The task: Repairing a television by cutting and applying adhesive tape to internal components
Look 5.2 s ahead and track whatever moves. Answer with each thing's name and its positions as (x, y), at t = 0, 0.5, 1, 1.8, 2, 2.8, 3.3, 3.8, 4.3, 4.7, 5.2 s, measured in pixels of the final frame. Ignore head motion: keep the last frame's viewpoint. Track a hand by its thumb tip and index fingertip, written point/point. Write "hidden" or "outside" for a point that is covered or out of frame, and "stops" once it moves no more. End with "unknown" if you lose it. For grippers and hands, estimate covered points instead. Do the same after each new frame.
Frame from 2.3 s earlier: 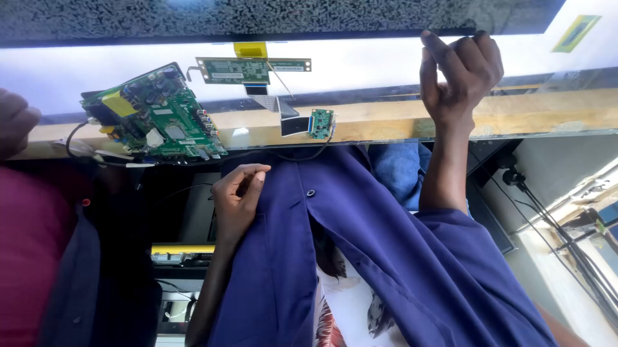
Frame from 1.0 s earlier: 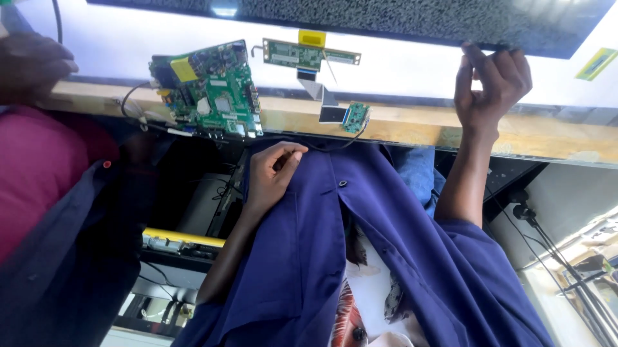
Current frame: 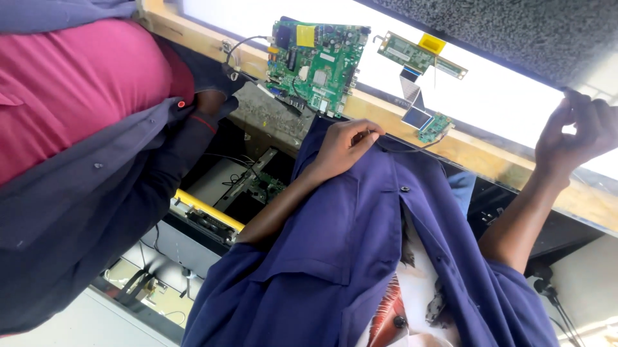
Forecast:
left hand: (377, 135)/(384, 135) (386, 132)/(392, 133) (347, 111)/(355, 105) (228, 54)/(224, 45) (227, 53)/(220, 49) (229, 57)/(223, 52) (231, 58)/(225, 53) (231, 57)/(225, 54) (231, 60)/(224, 58) stops
right hand: (576, 93)/(560, 94) (570, 97)/(558, 92) (573, 102)/(554, 94) (568, 103)/(556, 92) (568, 103)/(557, 92) (568, 103)/(556, 94) (567, 105)/(557, 93) (569, 106)/(555, 96) (572, 101)/(556, 98) stops

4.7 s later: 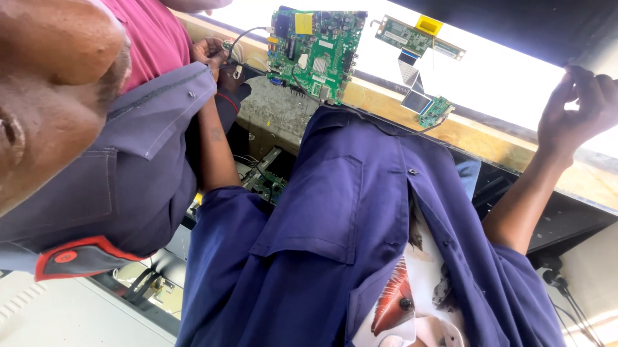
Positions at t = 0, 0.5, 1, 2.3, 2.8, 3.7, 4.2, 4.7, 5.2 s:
left hand: (228, 50)/(222, 47) (229, 52)/(223, 49) (228, 48)/(222, 44) (227, 51)/(221, 47) (228, 51)/(222, 46) (229, 47)/(222, 45) (227, 47)/(221, 42) (225, 46)/(214, 42) (220, 45)/(208, 43)

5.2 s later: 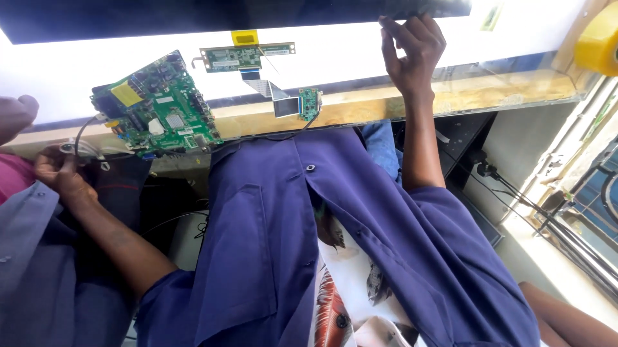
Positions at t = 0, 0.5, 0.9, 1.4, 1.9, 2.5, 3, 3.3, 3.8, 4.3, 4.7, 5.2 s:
left hand: (72, 145)/(57, 149) (76, 151)/(60, 152) (76, 149)/(62, 151) (78, 146)/(66, 149) (78, 147)/(64, 150) (77, 152)/(62, 153) (77, 152)/(62, 153) (76, 153)/(61, 153) (76, 151)/(62, 153) (78, 154)/(62, 153) stops

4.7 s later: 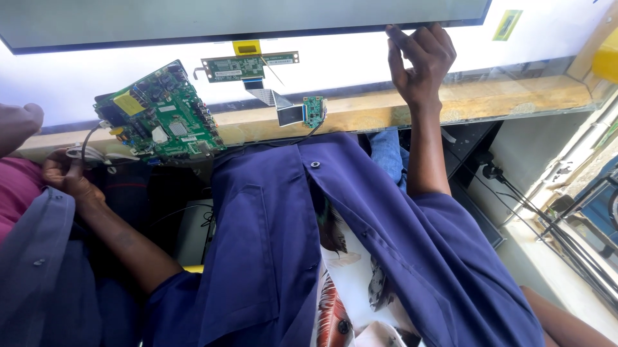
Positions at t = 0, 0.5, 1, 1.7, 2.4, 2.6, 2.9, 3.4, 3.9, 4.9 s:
small button board with white wires: (81, 152) (80, 154) (87, 150) (90, 151) (79, 155) (77, 154) (71, 154) (83, 155) (95, 147) (77, 155)
left hand: (80, 152)/(68, 152) (79, 155)/(64, 153) (81, 151)/(68, 151) (83, 149)/(72, 151) (79, 153)/(67, 155) (74, 155)/(60, 152) (63, 139)/(49, 136) (79, 151)/(66, 154) (92, 148)/(79, 148) (77, 156)/(62, 151)
right hand: (394, 36)/(386, 31) (391, 36)/(384, 33) (383, 32)/(376, 32) (389, 33)/(378, 35) (367, 42)/(362, 36) (365, 39)/(359, 32) (360, 35)/(353, 29) (361, 50)/(355, 44) (360, 55)/(357, 46) (499, 30)/outside

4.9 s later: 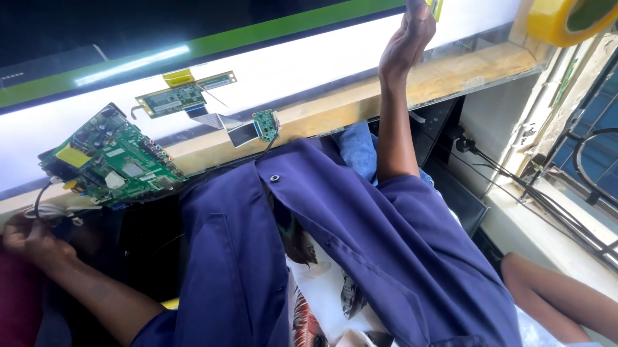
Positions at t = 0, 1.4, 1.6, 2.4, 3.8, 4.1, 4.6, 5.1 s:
left hand: (43, 213)/(25, 212) (49, 201)/(41, 208) (46, 203)/(38, 213) (180, 114)/(178, 110) outside outside unknown
right hand: (423, 10)/outside (399, 23)/outside (400, 22)/outside (211, 98)/(216, 100) (257, 39)/(261, 42) (239, 50)/(250, 58) (243, 57)/(254, 63) (245, 67)/(253, 80)

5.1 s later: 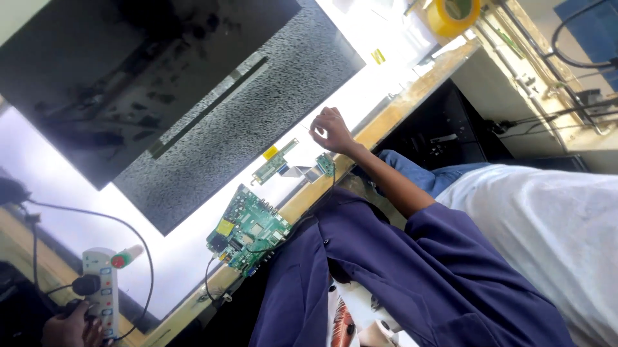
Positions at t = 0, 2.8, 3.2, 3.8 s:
left hand: (90, 297)/(78, 312) outside (322, 331)/(326, 328) (297, 248)/(300, 245)

